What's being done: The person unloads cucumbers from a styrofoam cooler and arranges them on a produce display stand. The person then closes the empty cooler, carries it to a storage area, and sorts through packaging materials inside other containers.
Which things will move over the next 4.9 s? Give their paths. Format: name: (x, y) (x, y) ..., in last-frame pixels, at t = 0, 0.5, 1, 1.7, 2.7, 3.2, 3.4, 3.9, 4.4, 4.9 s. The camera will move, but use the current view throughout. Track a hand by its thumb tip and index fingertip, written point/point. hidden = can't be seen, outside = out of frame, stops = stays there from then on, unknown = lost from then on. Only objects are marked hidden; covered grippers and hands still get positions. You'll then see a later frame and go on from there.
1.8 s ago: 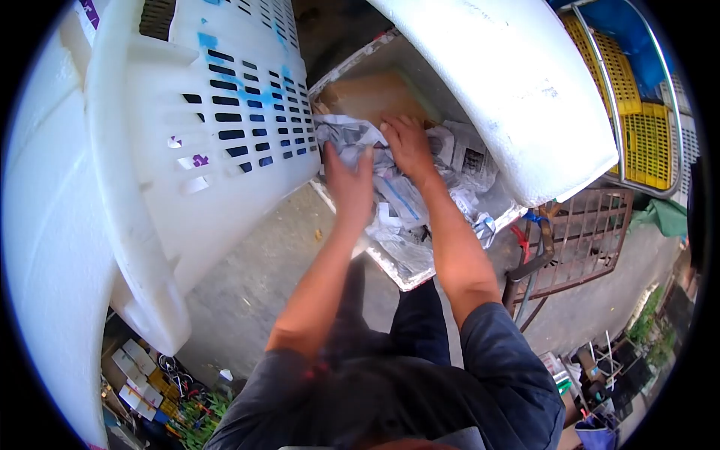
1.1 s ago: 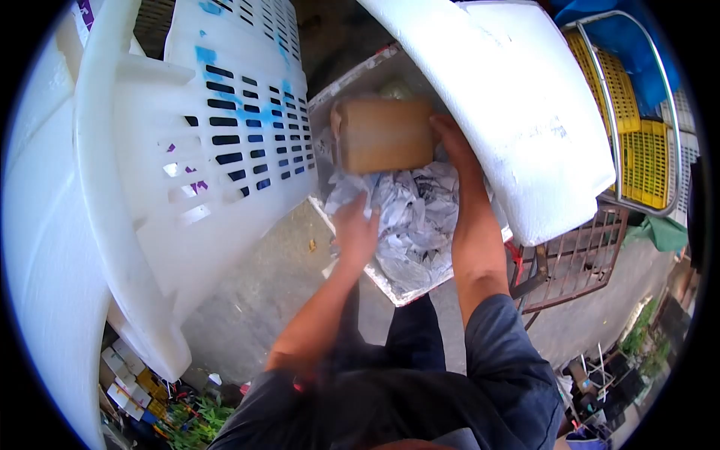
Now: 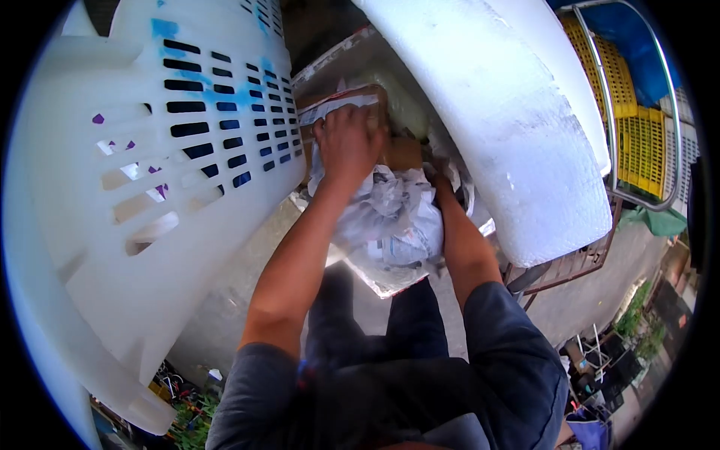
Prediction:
crumpled newspaper: (388, 214) (388, 214) (388, 214) (388, 214) (388, 214) (388, 214) (388, 214) (388, 214) (388, 214) (404, 194)
brown cardboard box: (343, 121) (342, 122) (353, 131) (365, 109) (382, 128) (396, 158) (405, 165) (417, 152) (429, 142) (414, 117)
pale green plastic bottle: (405, 110) (395, 108) (437, 200) (482, 356) hidden hidden hidden hidden hidden hidden
left hand: (378, 131)/(367, 112) (375, 138)/(364, 117) (377, 139)/(362, 128) (356, 96)/(343, 89) (354, 122)/(342, 105) (352, 153)/(348, 122) (360, 151)/(355, 119) (378, 144)/(374, 114) (418, 135)/(418, 112) (348, 193)/(340, 194)
right hand: (425, 172)/(429, 168) (417, 142)/(421, 134) (430, 157)/(435, 153) (435, 369)/(428, 360) (362, 354)/(369, 350) (407, 161)/(408, 154) (396, 161)/(400, 157) (409, 165)/(410, 160) (450, 207)/(455, 192) (375, 222)/(375, 219)

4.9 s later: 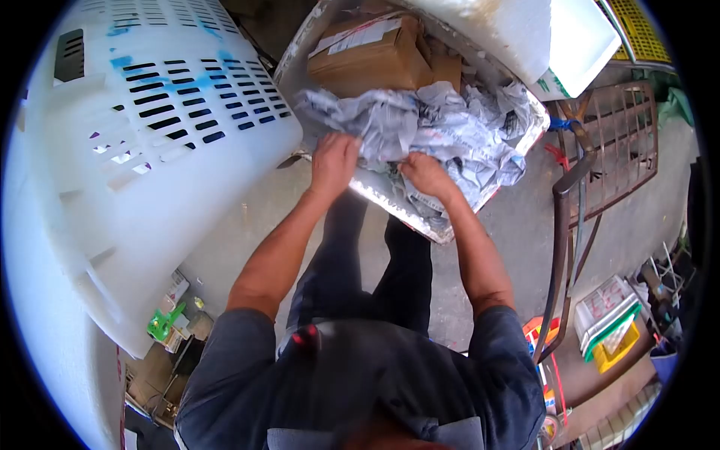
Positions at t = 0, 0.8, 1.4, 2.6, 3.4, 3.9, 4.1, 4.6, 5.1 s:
crumpled newspaper: (422, 133) (438, 102) (434, 86) (450, 98) (475, 143) (454, 158) stops
pale green plastic bottle: hidden (361, 122) (371, 116) (350, 117) (359, 145) (375, 266) (395, 305) (423, 408) hidden
left hand: (357, 144)/(351, 148) (419, 120)/(402, 103) (445, 126)/(418, 101) (420, 93)/(412, 88) (428, 108)/(417, 102) (382, 126)/(369, 117) (365, 125)/(351, 109) (313, 78)/(313, 79) (264, 95)/(302, 99)
right hand: (401, 169)/(403, 166) (418, 180)/(415, 166) (373, 136)/(378, 136) (359, 136)/(356, 139) (374, 155)/(369, 157) (373, 297)/(369, 290) (379, 337)/(375, 330) (409, 411)/(407, 404) (411, 344)/(413, 342)

